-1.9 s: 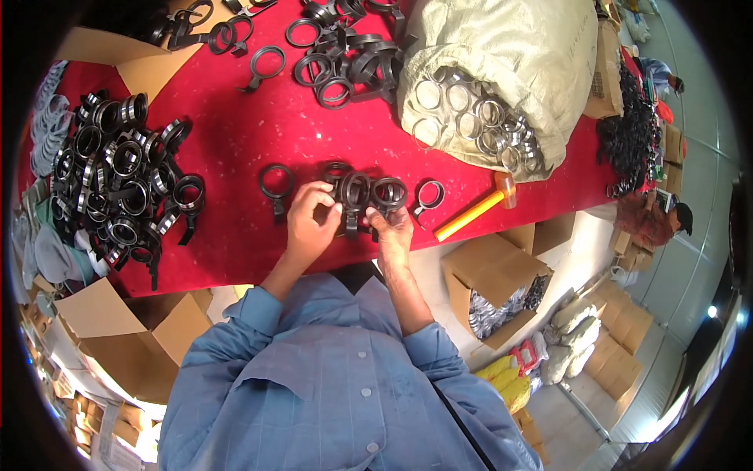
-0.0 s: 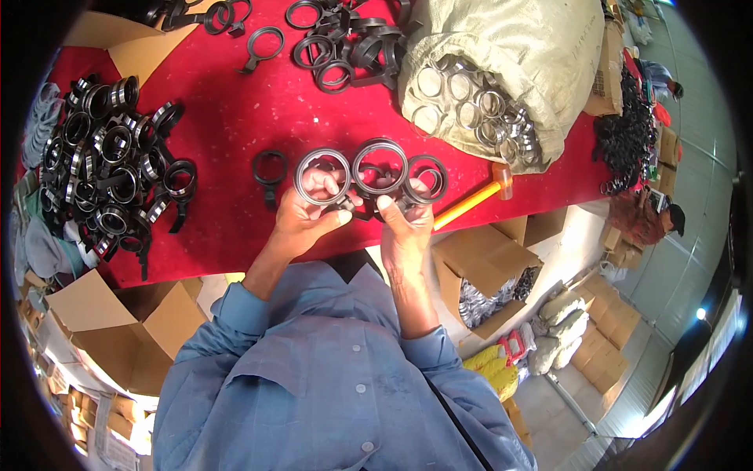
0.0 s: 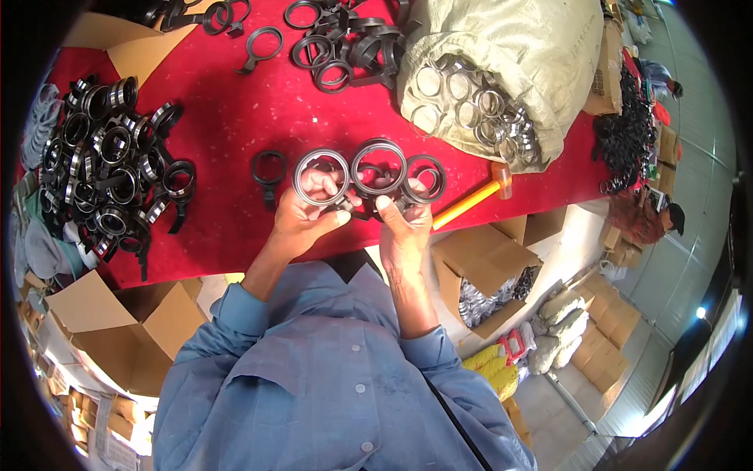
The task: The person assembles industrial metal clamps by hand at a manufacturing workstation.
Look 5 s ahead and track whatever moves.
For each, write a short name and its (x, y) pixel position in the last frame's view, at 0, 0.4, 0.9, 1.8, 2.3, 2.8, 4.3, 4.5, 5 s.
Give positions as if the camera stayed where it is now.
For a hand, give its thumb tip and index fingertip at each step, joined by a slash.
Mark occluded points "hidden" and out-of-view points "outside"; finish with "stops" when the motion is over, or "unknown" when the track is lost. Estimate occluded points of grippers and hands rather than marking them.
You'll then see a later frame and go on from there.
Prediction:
black ring clamp: (424, 179) (418, 182) (413, 188) (411, 158) (405, 164) (396, 161) (410, 165) (415, 176) (402, 194)
black clamp with steel ring: (321, 177) (321, 177) (311, 190) hidden hidden hidden hidden hidden hidden
black clamp with steel ring: (379, 166) (375, 170) (375, 132) stops
black clamp with steel ring: (264, 44) (264, 44) (264, 44) (308, 97) (324, 159) (306, 167) (294, 137) (325, 185) (339, 211)
black clamp with steel ring: hidden hidden hidden hidden hidden hidden (300, 161) (325, 203) (336, 229)
left hand: (344, 216)/(333, 194) (340, 215)/(331, 193) (292, 170)/(280, 153) (289, 126)/(299, 115) (312, 184)/(319, 176) (290, 184)/(294, 172) (285, 185)/(290, 159) (306, 224)/(315, 200) (313, 246)/(321, 226)
right hand: (380, 199)/(405, 181) (376, 202)/(399, 185) (386, 204)/(403, 187) (382, 178)/(396, 163) (376, 186)/(390, 171) (366, 186)/(380, 171) (384, 187)/(394, 168) (387, 202)/(398, 175) (377, 227)/(385, 199)

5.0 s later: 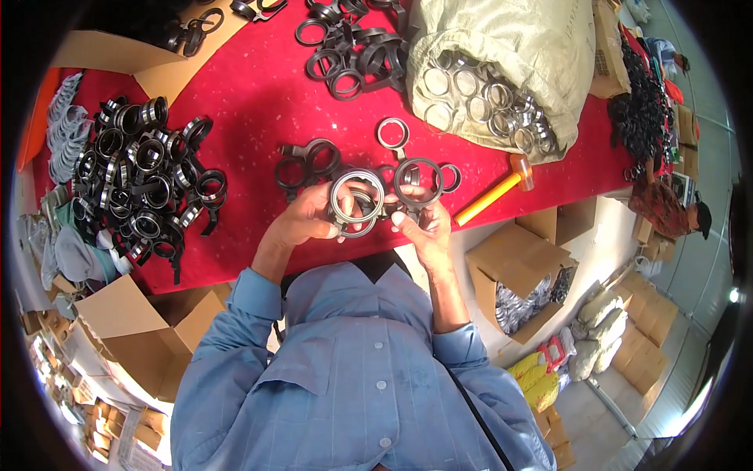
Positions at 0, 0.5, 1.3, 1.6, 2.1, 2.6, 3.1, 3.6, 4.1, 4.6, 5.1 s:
black ring clamp: (418, 181) (407, 183) (435, 193) (442, 204) (446, 199) (454, 204) (457, 208) (452, 211) (461, 208) (458, 172) (448, 185)
black clamp with steel ring: (356, 195) (350, 199) (349, 173) (347, 182) (339, 183) (339, 183) (339, 183) (339, 183) (339, 183) (366, 178) (394, 174)
black clamp with steel ring: (354, 212) (348, 214) (399, 181) (414, 181) (397, 171) (397, 171) (397, 171) hidden hidden hidden hidden
black clamp with steel ring: hidden hidden hidden hidden hidden hidden hidden hidden (377, 53) (406, 197) (366, 196)
left hand: (335, 233)/(342, 215) (330, 234)/(337, 215) (342, 206)/(343, 187) (352, 210)/(350, 200) (318, 193)/(310, 177) (361, 87)/(379, 45) (334, 41)/(349, 29) (378, 76)/(387, 47) (384, 85)/(388, 53) (396, 208)/(414, 181) (363, 215)/(370, 179)
right hand: (396, 215)/(402, 188) (386, 215)/(393, 190) (412, 218)/(423, 200) (420, 215)/(428, 206) (424, 212)/(433, 201) (432, 217)/(441, 209) (434, 221)/(443, 213) (427, 220)/(436, 214) (435, 215)/(443, 209) (426, 201)/(428, 184) (410, 222)/(421, 210)

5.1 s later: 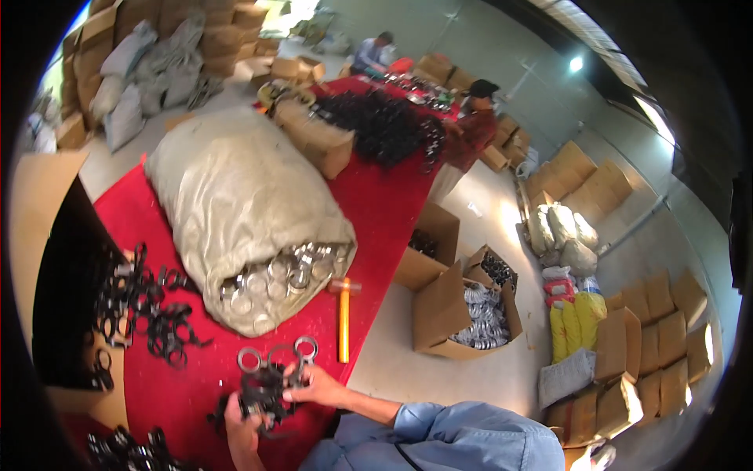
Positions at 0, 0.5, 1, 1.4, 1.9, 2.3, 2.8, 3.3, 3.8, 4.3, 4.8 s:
black ring clamp: (282, 359) (300, 351) (303, 351) (307, 348) (311, 349) (310, 353) (309, 358) (304, 357) (300, 345) (284, 356) (190, 395)
black clamp with steel ring: (265, 376) (274, 360) (277, 360) (280, 356) (282, 358) (281, 362) (280, 368) (250, 406) (250, 406) hidden hidden
black clamp with steel ring: (253, 404) (261, 390) (260, 389) (264, 385) (265, 385) (264, 384) (258, 394) (239, 399) stops
black clamp with bent tail: hidden hidden hidden hidden hidden hidden hidden hidden (162, 344) (189, 387) (205, 400)
left hand: (260, 414)/(250, 393) (267, 398)/(247, 393) (265, 398)/(244, 388) (268, 398)/(248, 383) (267, 402)/(249, 385) (265, 400)/(250, 384) (257, 407)/(246, 395) (208, 395)/(193, 385) (172, 356)/(163, 346) (194, 399)/(188, 397) (221, 411)/(208, 416)
right hand: (285, 396)/(286, 384) (290, 383)/(294, 370) (294, 385)/(297, 372) (298, 381)/(302, 368) (302, 381)/(305, 369) unknown

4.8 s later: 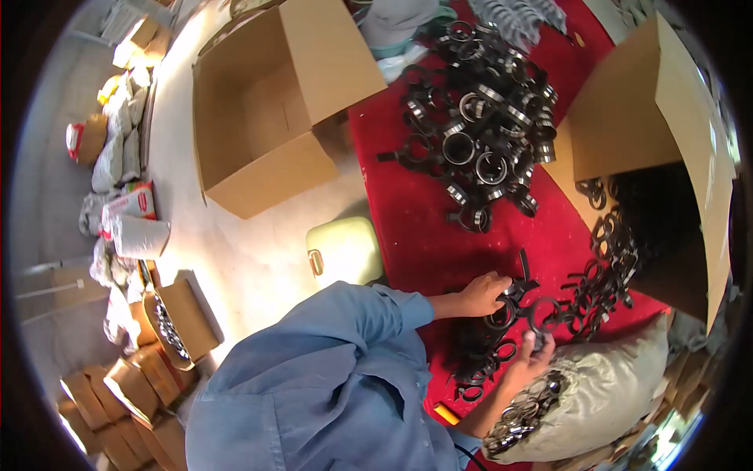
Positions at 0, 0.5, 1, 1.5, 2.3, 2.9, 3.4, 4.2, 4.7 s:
black ring clamp: (544, 314) (498, 288) (463, 272) (448, 268) (430, 264) hidden hidden hidden hidden
black clamp with steel ring: (484, 305) (484, 305) (484, 305) (484, 305) (484, 305) (484, 305) (484, 305) (477, 284) (484, 293)
black clamp with bent tail: (515, 291) (504, 277) (492, 262) (492, 262) (492, 262) (492, 262) (492, 262) (499, 268) (507, 270)
open empty cardboard box: (268, 112) (268, 112) (268, 112) (282, 95) (251, 107) (235, 113) (265, 104) (331, 124) (331, 124)
left hand: (500, 302)/(506, 285) (488, 300)/(500, 274) (454, 268)/(458, 272) (342, 140)/(337, 130) (290, 160)/(291, 139) (288, 156)/(266, 134) (315, 157)/(314, 134) (483, 291)/(490, 270) (505, 279)/(501, 278)
right hand: (531, 334)/(539, 332) (487, 311)/(498, 303) (454, 296)/(470, 290) (443, 291)/(452, 285) (432, 286)/(443, 280) (369, 174)/(390, 154) (485, 325)/(487, 319) (496, 332)/(506, 328) (492, 325)/(504, 320)

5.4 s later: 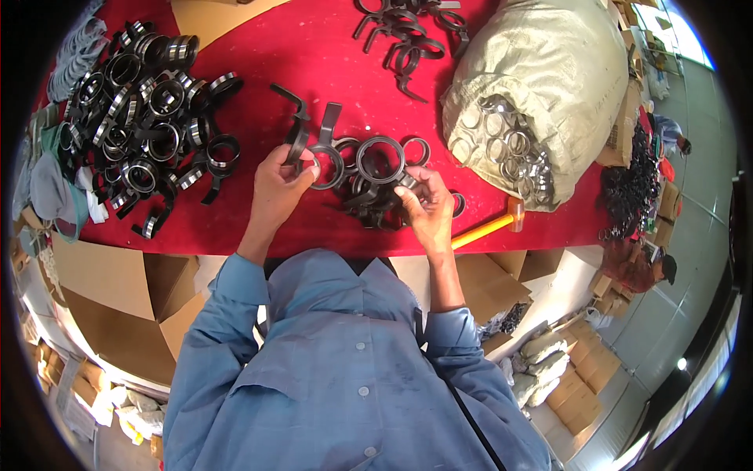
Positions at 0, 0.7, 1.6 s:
black clamp with steel ring: (380, 159) (413, 160) (396, 170)
black clamp with bent tail: (296, 144) (304, 142) (343, 138)
left hand: (314, 170)/(309, 159) (323, 170)/(318, 160) (362, 169)/(356, 155)
right hand: (397, 192)/(408, 175) (407, 199)/(427, 189) (372, 210)/(391, 207)

